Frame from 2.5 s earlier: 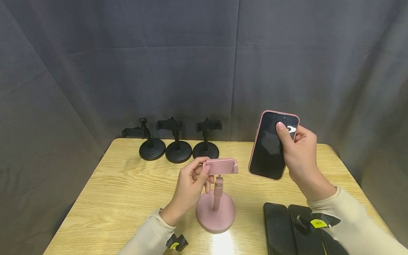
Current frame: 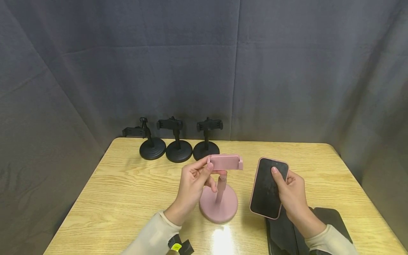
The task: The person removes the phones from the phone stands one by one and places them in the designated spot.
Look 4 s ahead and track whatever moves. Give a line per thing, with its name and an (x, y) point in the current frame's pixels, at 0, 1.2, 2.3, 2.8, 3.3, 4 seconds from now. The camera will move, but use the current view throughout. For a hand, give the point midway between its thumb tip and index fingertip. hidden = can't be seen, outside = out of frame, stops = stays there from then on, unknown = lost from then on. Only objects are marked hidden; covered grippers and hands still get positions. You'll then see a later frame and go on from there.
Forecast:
smartphone in pink case: (269, 188) (266, 200) (269, 201) stops
pink phone stand: (221, 188) (228, 166) (238, 152) (241, 147) (244, 146) (244, 140)
left hand: (217, 157) (224, 139) (235, 126) (237, 121) (242, 120) (242, 116)
right hand: (267, 168) (264, 177) (266, 178) (266, 178) (267, 179) (268, 181)

